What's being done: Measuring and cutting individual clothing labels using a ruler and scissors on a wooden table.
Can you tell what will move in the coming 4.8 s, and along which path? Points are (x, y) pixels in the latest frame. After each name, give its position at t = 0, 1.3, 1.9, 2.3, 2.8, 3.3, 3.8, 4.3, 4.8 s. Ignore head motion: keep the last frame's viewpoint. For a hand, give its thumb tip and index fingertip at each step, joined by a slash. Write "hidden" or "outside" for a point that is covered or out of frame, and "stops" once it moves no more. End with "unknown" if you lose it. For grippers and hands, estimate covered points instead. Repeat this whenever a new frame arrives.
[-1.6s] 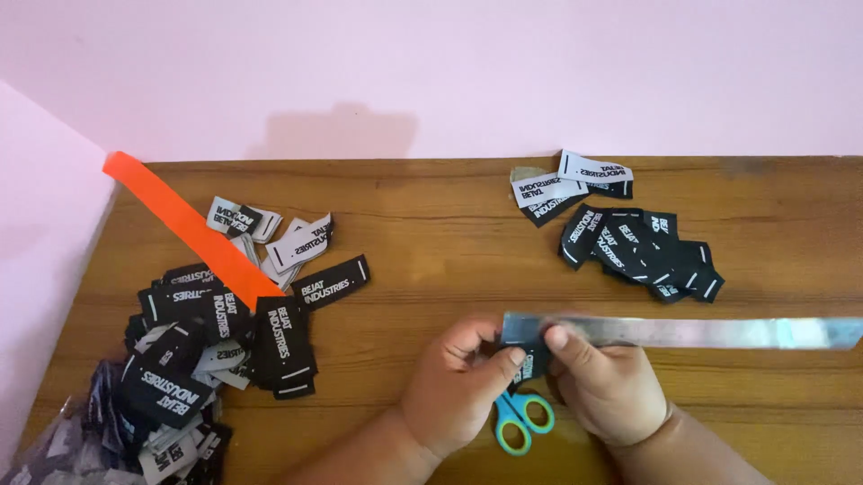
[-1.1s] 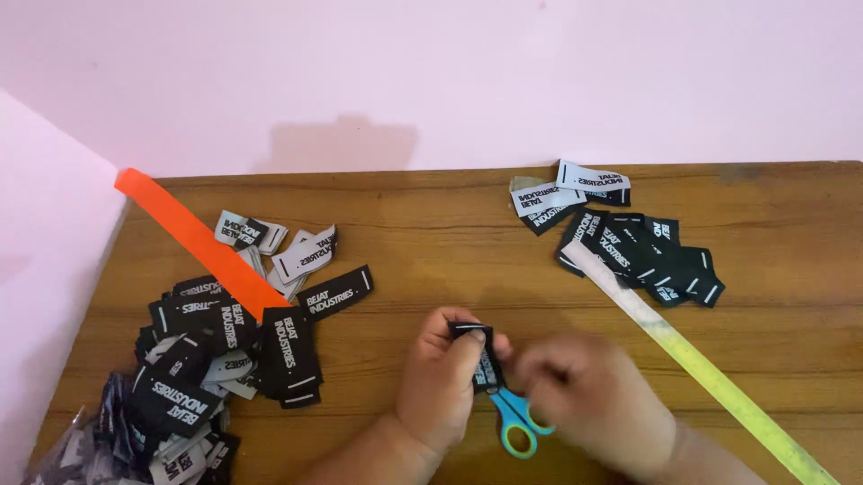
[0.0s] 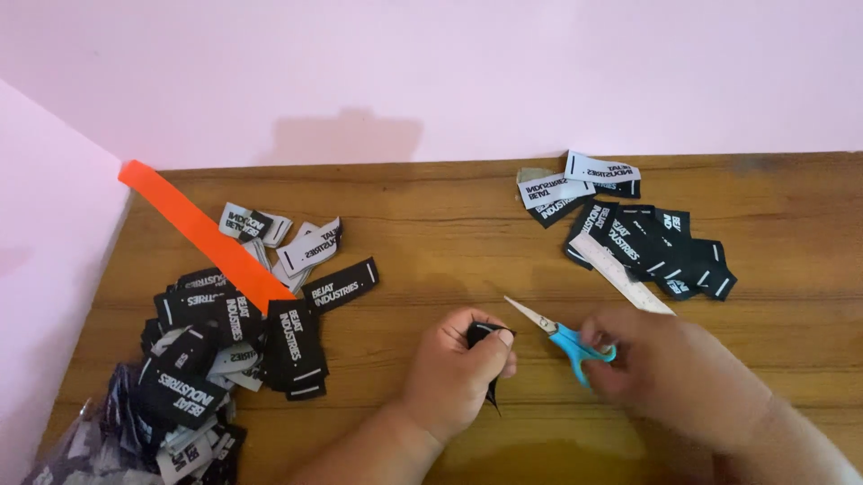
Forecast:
blue-handled scissors: (566, 339) (578, 378) (580, 378) (584, 379) (589, 380) (586, 379) (579, 369) (587, 373) (579, 378)
black clothing label: (485, 337) (489, 345) (489, 345) (490, 346) (488, 344) (488, 343) (489, 343) (496, 343) (530, 379)
left hand: (505, 334)/(503, 338) (516, 343)/(516, 356) (517, 345)/(513, 357) (519, 344)/(516, 356) (518, 343)/(512, 356) (517, 342)/(512, 355) (518, 343)/(513, 359) (515, 341)/(520, 349) (526, 356)/(494, 384)
right hand: (597, 365)/(590, 357) (612, 424)/(576, 394) (612, 423)/(581, 398) (610, 423)/(584, 401) (617, 422)/(590, 404) (615, 423)/(589, 401) (612, 408)/(583, 393) (613, 414)/(585, 387) (610, 418)/(574, 387)

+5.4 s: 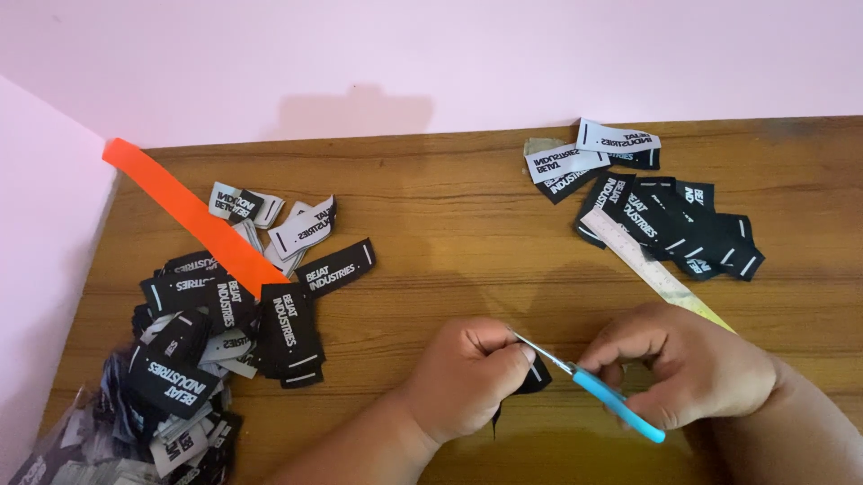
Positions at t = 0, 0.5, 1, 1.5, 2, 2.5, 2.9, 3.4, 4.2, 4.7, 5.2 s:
blue-handled scissors: (583, 377) (569, 369) (557, 327) (566, 337) (559, 362) stops
black clothing label: (533, 377) (527, 372) (526, 361) (537, 366) (544, 384) (529, 377) (527, 398) (516, 375) (549, 362) (521, 335) (539, 360)
left hand: (526, 353)/(494, 380) (524, 348)/(498, 375) (524, 328)/(544, 328) (534, 336)/(544, 334) (545, 351)/(553, 344) (519, 337)/(532, 331) (483, 301)/(499, 330) (509, 315)/(524, 333) (553, 366)/(550, 340) (525, 335)/(526, 329) (525, 330)/(526, 330)
right hand: (615, 426)/(581, 388) (605, 406)/(570, 379) (571, 352)/(562, 342) (560, 388)/(589, 383) (548, 364)/(586, 391) (544, 389)/(568, 402) (553, 385)/(572, 403) (573, 344)/(599, 381) (568, 345)/(575, 371) (545, 399)/(533, 343) (555, 362)/(564, 383)

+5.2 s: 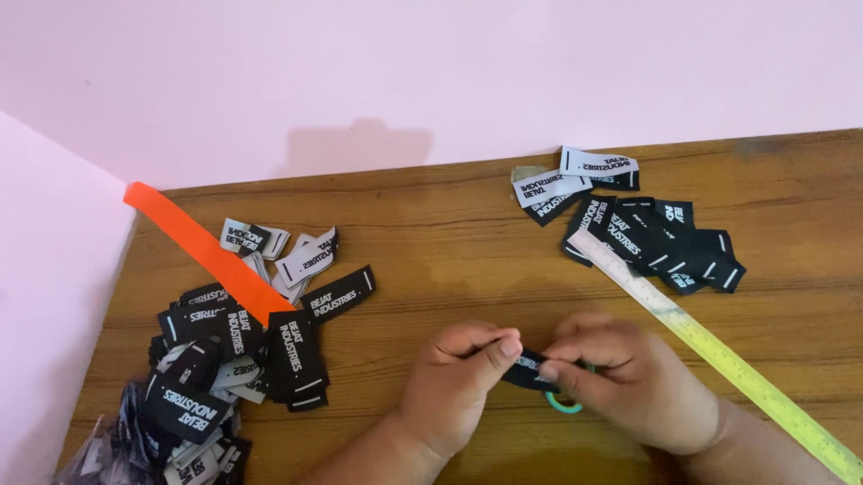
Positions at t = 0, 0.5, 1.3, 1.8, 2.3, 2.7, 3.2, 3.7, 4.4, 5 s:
steel ruler: (712, 353) (712, 353) (712, 353) (712, 353) (611, 262) (617, 287) (622, 290) stops
blue-handled scissors: (561, 401) (561, 401) (561, 401) (561, 401) (561, 401) (561, 401) (561, 401) (561, 401) (561, 401) (536, 352)
black clothing label: (529, 369) (522, 349) (539, 351) (546, 385) (497, 327) (481, 324) (487, 334) (490, 332) (478, 334) (479, 339)
left hand: (515, 342)/(517, 342) (477, 322)/(490, 317) (497, 334)/(486, 360) (551, 382)/(550, 371) (492, 324)/(489, 323) (483, 317)/(471, 304) (488, 321)/(483, 327) (492, 327)/(484, 333) (480, 320)/(482, 326) (484, 320)/(470, 335)
right hand: (541, 370)/(552, 390) (572, 377)/(547, 320) (579, 331)/(577, 346) (558, 384)/(552, 388) (652, 315)/(624, 284) (656, 336)/(648, 310) (659, 341)/(660, 313) (661, 338)/(667, 310) (662, 338)/(662, 330) (559, 401)/(555, 400)

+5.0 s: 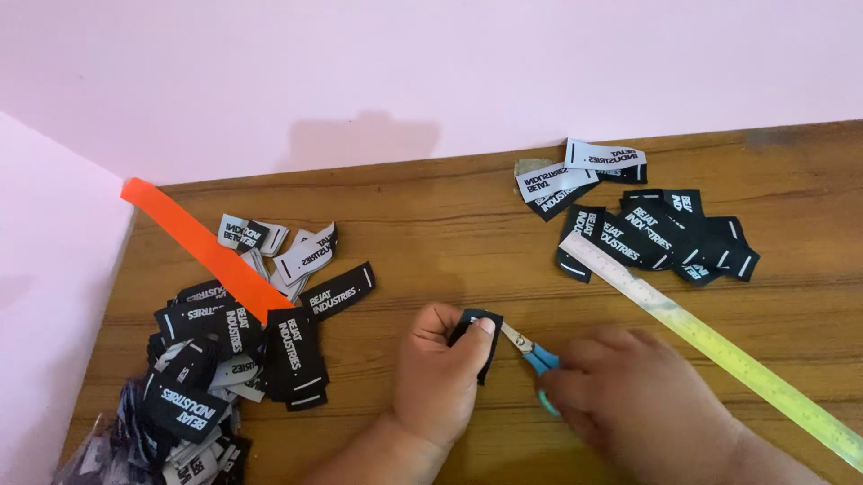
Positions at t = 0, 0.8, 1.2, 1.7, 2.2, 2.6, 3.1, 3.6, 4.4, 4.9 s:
blue-handled scissors: (539, 358) (564, 333) (562, 364) (547, 359) (533, 353) (532, 350) (537, 352) (545, 351) (507, 343) (501, 341)
black clothing label: (481, 339) (505, 360) (491, 353) (486, 349) (485, 350) (487, 349) (486, 348) (491, 347) (522, 382) (522, 381)
left hand: (486, 321)/(472, 335) (519, 348)/(517, 346) (517, 350)/(511, 348) (514, 347)/(502, 340) (515, 348)/(502, 344) (516, 348)/(504, 346) (515, 346)/(501, 344) (516, 348)/(506, 345) (513, 354)/(507, 375) (512, 355)/(506, 375)
right hand: (563, 403)/(560, 401) (602, 376)/(600, 365) (639, 428)/(589, 378) (632, 436)/(590, 390) (624, 430)/(588, 394) (621, 427)/(586, 395) (624, 416)/(582, 393) (621, 412)/(581, 386) (590, 433)/(562, 401) (592, 424)/(555, 395)

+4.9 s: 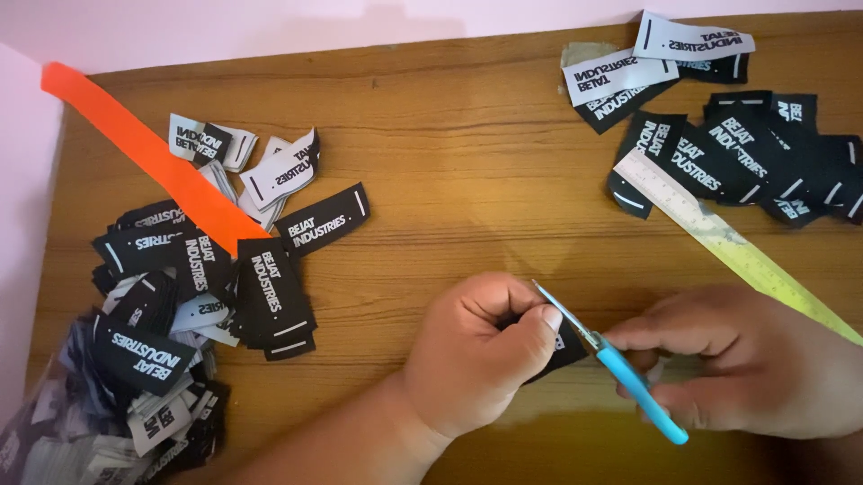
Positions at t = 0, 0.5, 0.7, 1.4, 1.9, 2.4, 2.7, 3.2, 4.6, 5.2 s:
steel ruler: (755, 265) (755, 265) (755, 265) (755, 265) (755, 265) (755, 265) (755, 265) (755, 265) (751, 224) (793, 252)
blue-handled scissors: (608, 354) (651, 264) (610, 292) (615, 360) (624, 354) (617, 360) (607, 344) (623, 364) (603, 309) (603, 309)
black clothing label: (562, 348) (563, 344) (562, 340) (567, 351) (566, 351) (567, 354) (567, 354) (569, 354) (519, 323) (531, 304)
left hand: (551, 313)/(542, 338) (553, 311)/(547, 338) (552, 308)/(548, 330) (558, 319)/(557, 339) (556, 317)/(548, 341) (557, 319)/(555, 340) (558, 318)/(548, 343) (558, 319)/(554, 342) (513, 291)/(541, 288) (524, 276)/(519, 276)
right hand: (650, 403)/(599, 361) (644, 331)/(632, 268) (640, 348)/(619, 293) (647, 410)/(606, 361) (659, 415)/(605, 351) (648, 414)/(611, 370) (644, 390)/(598, 349) (659, 423)/(619, 374) (767, 294)/(742, 269) (813, 310)/(793, 268)

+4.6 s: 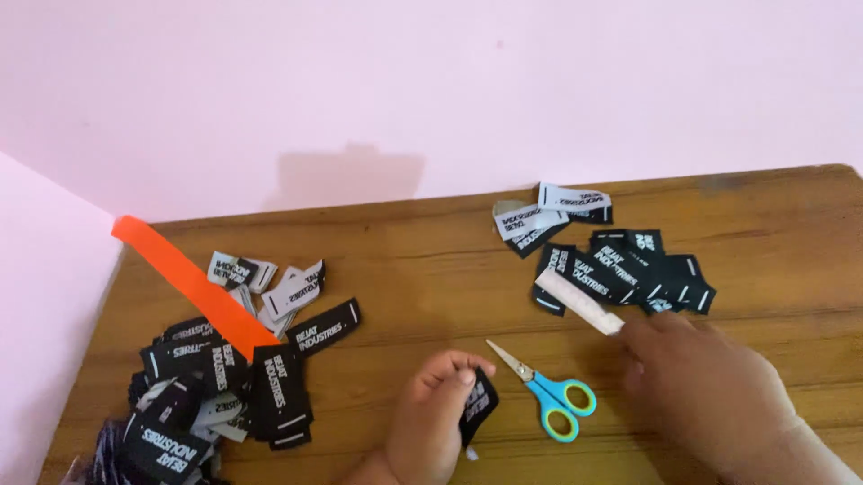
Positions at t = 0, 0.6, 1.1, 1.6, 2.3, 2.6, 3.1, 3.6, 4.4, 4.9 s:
steel ruler: (600, 315) (622, 331) (631, 343) (622, 319) (583, 358) (583, 360) (581, 362) (572, 362) (578, 367) (669, 366)
black clothing label: (477, 403) (487, 388) (493, 391) (479, 377) (482, 393) (482, 388) (480, 389) (478, 386) (474, 388) (465, 374)
left hand: (470, 377)/(492, 373) (480, 366)/(476, 366) (486, 365)/(487, 363) (469, 352)/(467, 346) (482, 364)/(476, 347) (473, 362)/(467, 340) (470, 359)/(462, 341) (466, 359)/(460, 345) (464, 355)/(456, 349) (457, 343)/(445, 334)
right hand: (643, 366)/(629, 350) (670, 375)/(658, 346) (661, 384)/(669, 353) (656, 342)/(642, 334) (577, 360)/(620, 366) (575, 362)/(614, 365) (572, 365)/(611, 370) (568, 369)/(599, 378) (565, 369)/(598, 369) (530, 470)/(554, 475)

